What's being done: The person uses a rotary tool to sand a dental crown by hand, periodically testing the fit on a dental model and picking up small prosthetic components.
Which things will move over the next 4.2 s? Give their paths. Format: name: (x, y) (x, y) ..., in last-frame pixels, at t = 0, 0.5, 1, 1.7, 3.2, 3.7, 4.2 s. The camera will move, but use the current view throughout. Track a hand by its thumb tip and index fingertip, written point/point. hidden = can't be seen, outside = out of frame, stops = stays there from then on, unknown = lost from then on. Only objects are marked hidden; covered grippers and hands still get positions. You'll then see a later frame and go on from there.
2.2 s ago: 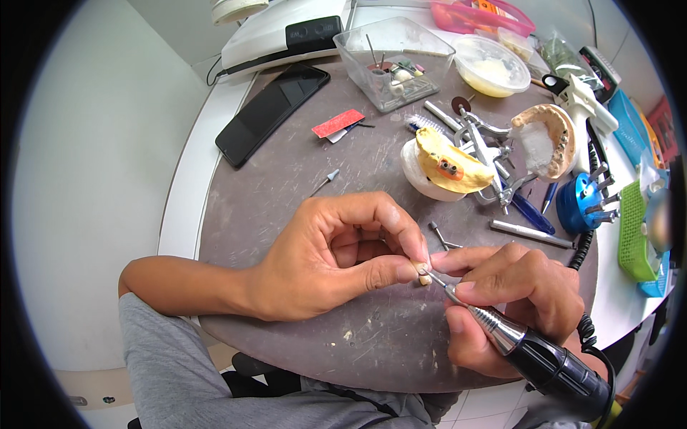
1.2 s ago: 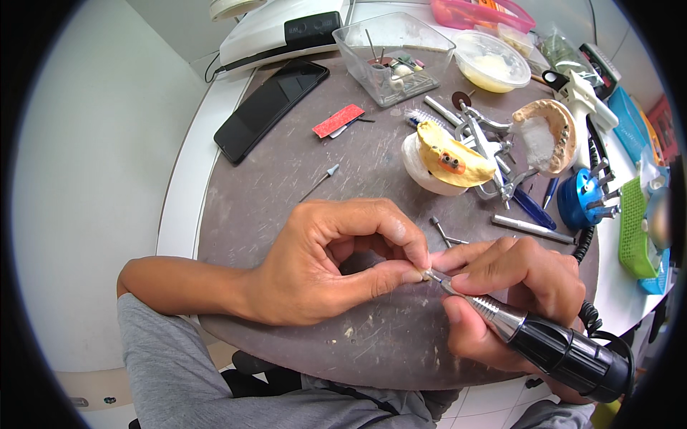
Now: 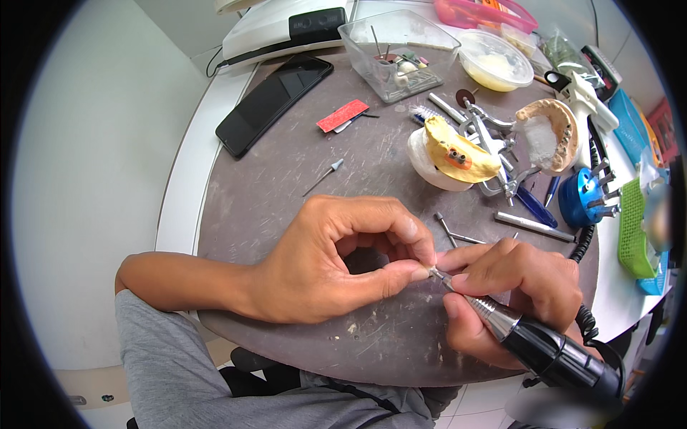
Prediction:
black and silver rotary handpiece: (531, 340) (537, 332) (573, 325) (548, 309) (519, 315) (551, 317) (547, 318)
small ivory dental crown: (432, 270) (432, 269) (431, 253) (434, 248) (431, 264) (422, 231) (424, 238)
left hand: (410, 280)/(421, 261) (410, 276)/(424, 259) (418, 264)/(416, 248) (425, 258)/(423, 235) (422, 271)/(429, 250) (413, 242)/(426, 227) (414, 247)/(419, 228)
right hand: (449, 301)/(469, 285) (451, 297)/(469, 279) (495, 297)/(521, 262) (457, 260)/(491, 216) (452, 264)/(465, 241) (476, 282)/(481, 247) (467, 286)/(490, 253)

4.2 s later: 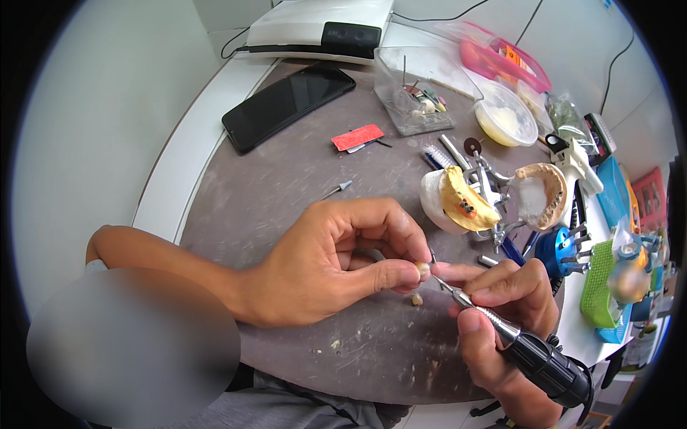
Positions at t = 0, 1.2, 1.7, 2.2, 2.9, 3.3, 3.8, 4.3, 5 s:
black and silver rotary handpiece: (522, 350) (518, 350) (519, 348) (519, 347) (520, 349) (513, 347) (508, 349) (518, 348) (516, 348)
small ivory dental crown: (423, 270) (425, 271) (421, 264) (424, 265) (424, 266) (413, 261) (409, 260) (422, 260) (425, 266)
left hand: (413, 277)/(419, 261) (414, 278)/(421, 263) (410, 271)/(419, 257) (415, 266)/(419, 257) (415, 268)/(420, 256) (406, 262)/(408, 248) (403, 261)/(408, 248) (417, 264)/(420, 248) (419, 269)/(421, 259)
right hand: (456, 317)/(480, 292) (451, 318)/(475, 294) (455, 312)/(477, 292) (457, 305)/(478, 290) (462, 311)/(478, 292) (448, 310)/(465, 292) (448, 310)/(464, 292) (453, 305)/(474, 289) (450, 304)/(473, 289)

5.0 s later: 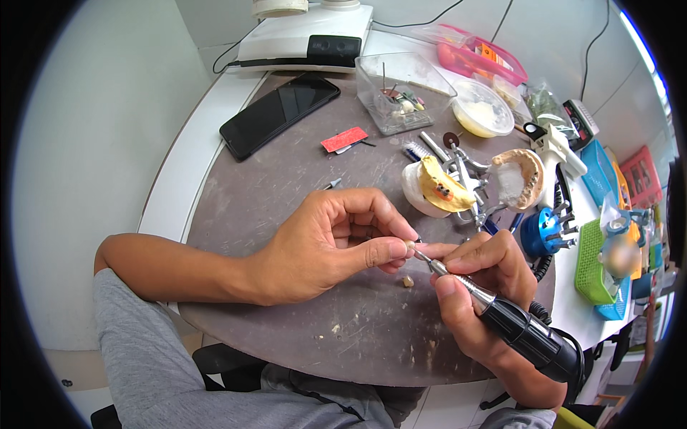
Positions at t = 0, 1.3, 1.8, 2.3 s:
black and silver rotary handpiece: (505, 317) (497, 311) (480, 333) (479, 336)
right hand: (437, 281)/(457, 265) (426, 280)/(446, 265) (415, 280)/(440, 267) (417, 280)/(440, 269)

